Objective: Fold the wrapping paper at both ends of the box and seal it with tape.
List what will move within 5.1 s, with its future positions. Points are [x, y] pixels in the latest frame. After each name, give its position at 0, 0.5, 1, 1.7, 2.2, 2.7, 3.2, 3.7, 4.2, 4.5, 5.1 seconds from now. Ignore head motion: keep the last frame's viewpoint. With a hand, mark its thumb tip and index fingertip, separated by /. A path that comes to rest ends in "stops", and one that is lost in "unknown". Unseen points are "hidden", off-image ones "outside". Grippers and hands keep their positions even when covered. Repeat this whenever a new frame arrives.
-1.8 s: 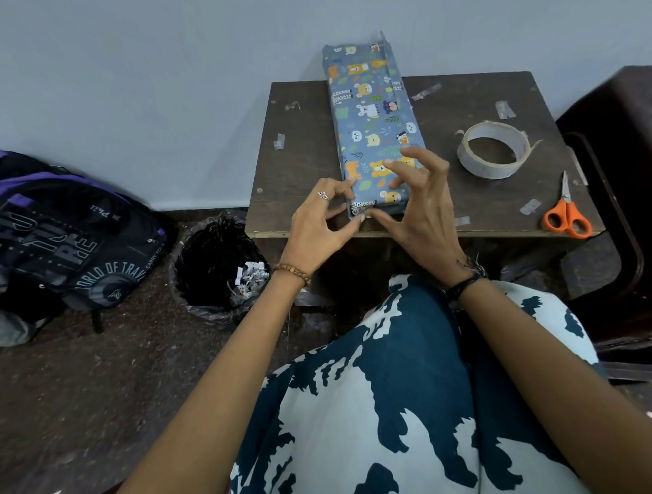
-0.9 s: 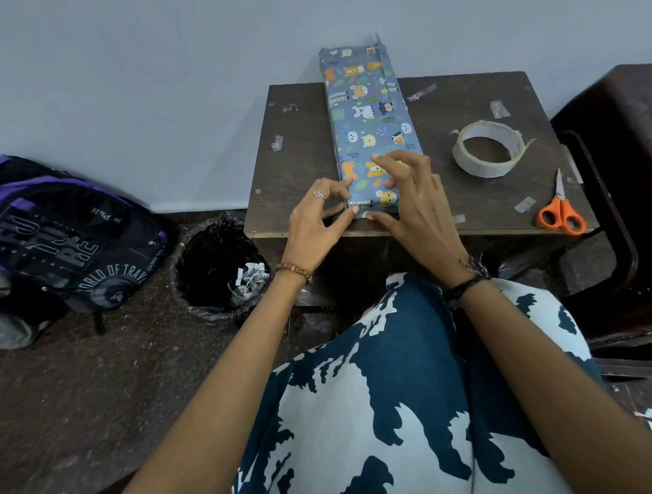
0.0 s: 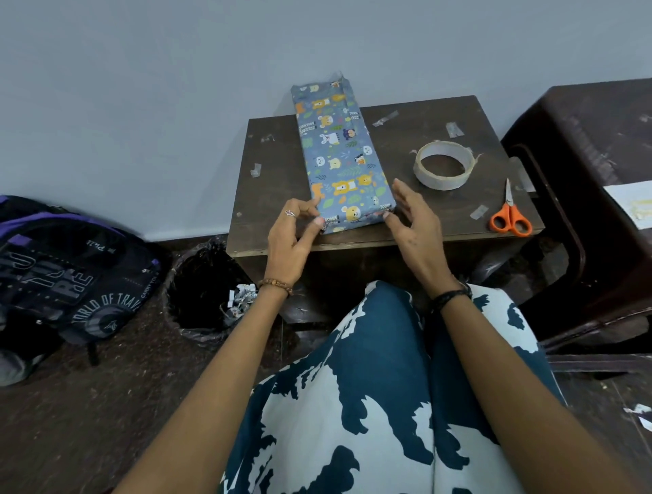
box in blue animal-print wrapping paper: [339, 151] [348, 154] [452, 159] [491, 95] [472, 151] [531, 108] [470, 101] [483, 99] [475, 112] [461, 114] [386, 128]
left hand: [320, 215]/[318, 216] [339, 189]/[316, 181] [351, 231]/[350, 170] [520, 125]/[487, 38] [354, 128]/[368, 125] [323, 156]/[326, 142] [313, 212]/[311, 173] [307, 204]/[295, 177] [300, 216]/[293, 197] [331, 193]/[333, 217] [372, 130]/[340, 108]
right hand: [384, 215]/[391, 182] [397, 213]/[377, 191] [502, 126]/[490, 115] [593, 105]/outside [514, 185]/[548, 116] [567, 150]/outside [508, 141]/[561, 92] [504, 139]/[584, 89] [502, 153]/[572, 100] [481, 152]/[569, 119] [459, 207]/[526, 170]

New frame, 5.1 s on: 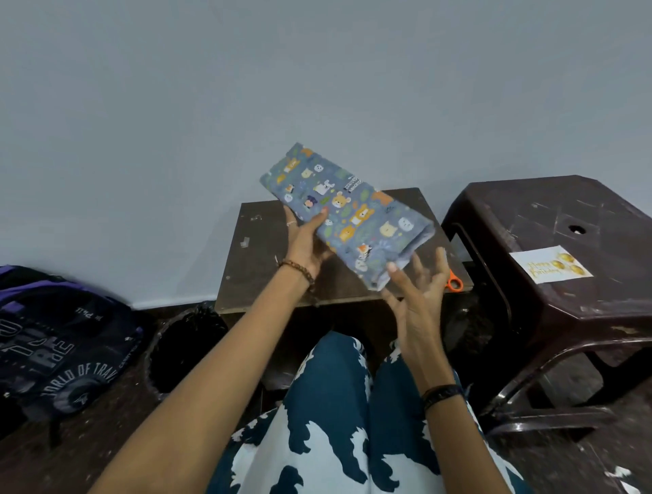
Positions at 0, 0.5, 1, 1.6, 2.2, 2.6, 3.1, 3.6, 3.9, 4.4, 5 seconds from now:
box in blue animal-print wrapping paper: [344, 212] [322, 251] [324, 246] [320, 240] [319, 243] [319, 242] [319, 243] [320, 241] [321, 240] [325, 234] [324, 232]
left hand: [331, 214]/[310, 198] [311, 243]/[292, 237] [360, 304]/[321, 267] [322, 296]/[316, 270] [320, 301]/[304, 289] [325, 309]/[310, 292] [320, 311]/[314, 304] [300, 307]/[301, 297] [309, 301]/[307, 295] [318, 290]/[304, 286] [319, 292]/[311, 287]
right hand: [387, 266]/[436, 241] [366, 290]/[370, 273] [371, 280]/[373, 272] [373, 279]/[371, 268] [368, 281]/[372, 277] [364, 289]/[370, 277] [375, 297]/[372, 276] [380, 288]/[374, 268] [376, 286]/[371, 264] [365, 279]/[370, 266] [342, 284]/[340, 263]

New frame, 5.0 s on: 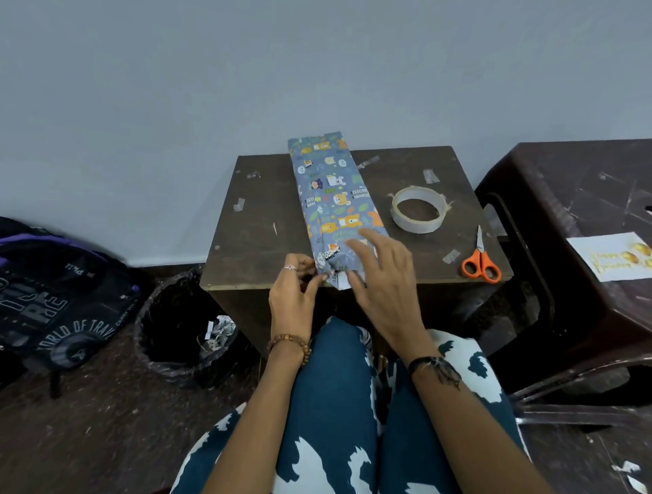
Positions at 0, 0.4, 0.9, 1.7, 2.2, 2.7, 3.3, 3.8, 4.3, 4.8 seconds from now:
left hand: [325, 272]/[315, 267] [326, 271]/[320, 264] [325, 271]/[327, 260] [317, 266]/[325, 260] [319, 272]/[323, 262] [320, 267]/[332, 268] [315, 272]/[317, 269] [324, 262]/[328, 258] [338, 272]/[325, 259] [332, 257]/[326, 261]
right hand: [354, 265]/[353, 240] [341, 258]/[338, 250] [338, 264]/[337, 255] [392, 251]/[387, 239] [388, 259]/[386, 238] [390, 259]/[387, 250] [385, 252]/[387, 246] [390, 250]/[386, 239] [386, 257]/[381, 246] [376, 265]/[379, 251]

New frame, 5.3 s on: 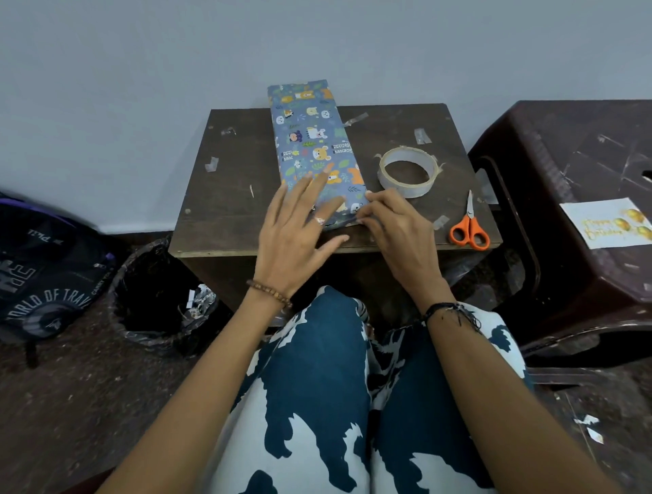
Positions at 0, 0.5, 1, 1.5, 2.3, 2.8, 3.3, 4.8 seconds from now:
box in blue animal-print wrapping paper: [316, 151] [316, 147] [311, 147] [309, 146] [308, 148] [309, 147] [306, 150] [301, 148]
roll of clear tape: [407, 171] [408, 169] [402, 175] [401, 172] [389, 177] [390, 176] [406, 156] [406, 156]
small piece of clear tape: hidden hidden hidden hidden hidden [385, 195] [383, 199] [347, 215]
left hand: [345, 230]/[336, 195] [347, 213]/[349, 182] [353, 209]/[350, 173] [349, 211]/[349, 174] [348, 209]/[347, 174] [349, 211]/[349, 175] [340, 215]/[340, 178] [339, 212]/[339, 177]
right hand: [365, 212]/[361, 214] [392, 191]/[386, 181] [417, 199]/[415, 178] [391, 183]/[388, 188] [398, 194]/[398, 197] [396, 193]/[394, 194] [383, 196]/[385, 193] [355, 208]/[375, 163]

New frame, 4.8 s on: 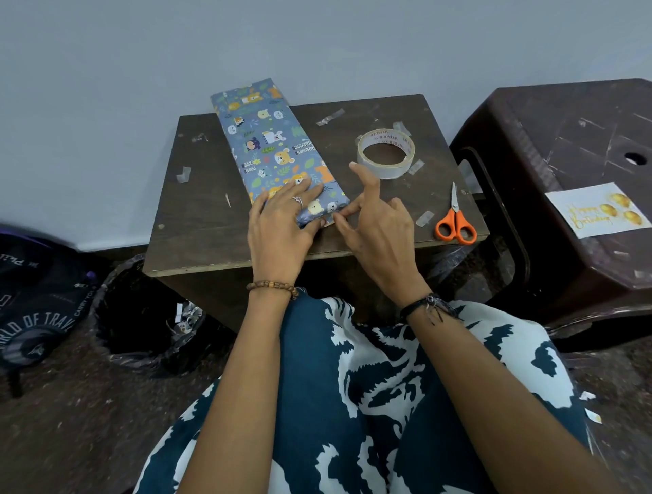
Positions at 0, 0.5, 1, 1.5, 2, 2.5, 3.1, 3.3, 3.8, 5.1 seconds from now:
small piece of clear tape: hidden hidden hidden hidden hidden hidden hidden [384, 178] [385, 178] [367, 192]
left hand: [320, 217]/[318, 180] [332, 211]/[317, 181] [328, 209]/[318, 185] [325, 205]/[319, 177] [325, 204]/[320, 178] [325, 204]/[319, 178] [327, 204]/[320, 179] [327, 203]/[320, 178] [327, 204]/[320, 179] [292, 243]/[302, 198]
right hand: [337, 211]/[354, 163] [335, 210]/[360, 155] [356, 214]/[351, 166] [373, 178]/[377, 156] [379, 189]/[387, 170] [411, 189]/[397, 160] [393, 188]/[388, 173] [386, 181]/[390, 174] [377, 174]/[385, 175] [370, 190]/[375, 189]

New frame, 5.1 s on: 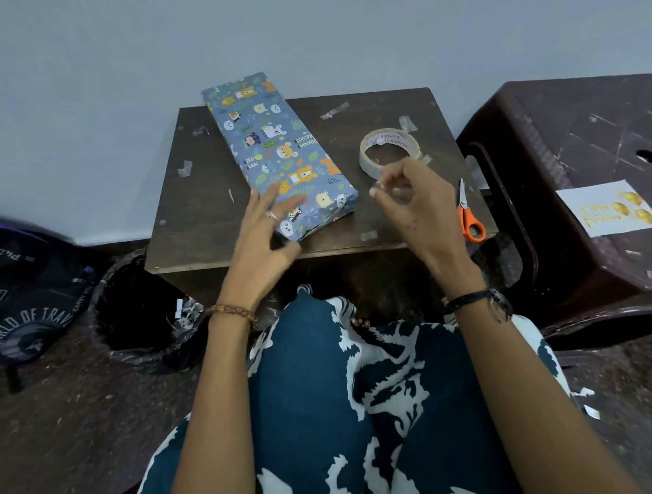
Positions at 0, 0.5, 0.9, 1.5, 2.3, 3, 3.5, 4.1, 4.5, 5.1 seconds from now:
small piece of clear tape: [375, 188] [328, 236] [320, 244] [318, 242] [314, 232] [312, 232] [305, 234] [303, 227] [306, 224] hidden
left hand: [298, 241]/[308, 195] [309, 241]/[305, 225] [300, 237]/[302, 225] [298, 229]/[290, 212] [299, 231]/[286, 205] [299, 231]/[287, 209] [300, 233]/[288, 206] [300, 230]/[286, 210] [306, 220]/[286, 213] [293, 215]/[287, 217]
right hand: [379, 187]/[384, 186] [329, 239]/[331, 236] [320, 245]/[320, 240] [319, 245]/[318, 240] [317, 230]/[318, 229] [318, 224]/[320, 224] [312, 217]/[320, 226] [306, 215]/[314, 184] [307, 214]/[315, 175] [322, 205]/[322, 160]

